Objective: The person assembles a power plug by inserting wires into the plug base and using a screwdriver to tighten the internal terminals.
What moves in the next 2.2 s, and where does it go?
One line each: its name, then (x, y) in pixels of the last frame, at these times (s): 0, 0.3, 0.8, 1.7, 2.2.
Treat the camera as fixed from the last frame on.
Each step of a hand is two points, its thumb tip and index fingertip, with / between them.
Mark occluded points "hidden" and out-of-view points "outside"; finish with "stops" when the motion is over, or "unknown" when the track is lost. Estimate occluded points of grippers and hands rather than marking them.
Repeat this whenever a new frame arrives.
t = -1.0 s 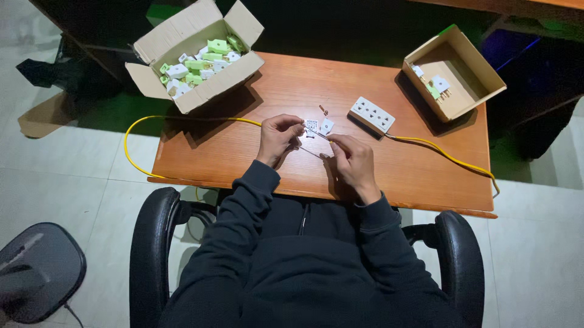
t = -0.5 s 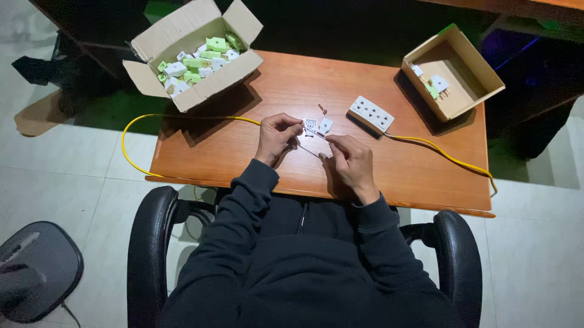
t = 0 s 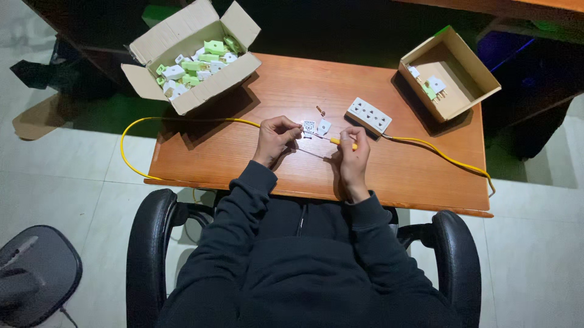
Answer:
right hand: (350, 129)/(349, 131) (345, 133)/(338, 136) (334, 137)/(332, 128) (337, 140)/(334, 132) (324, 144)/(327, 134)

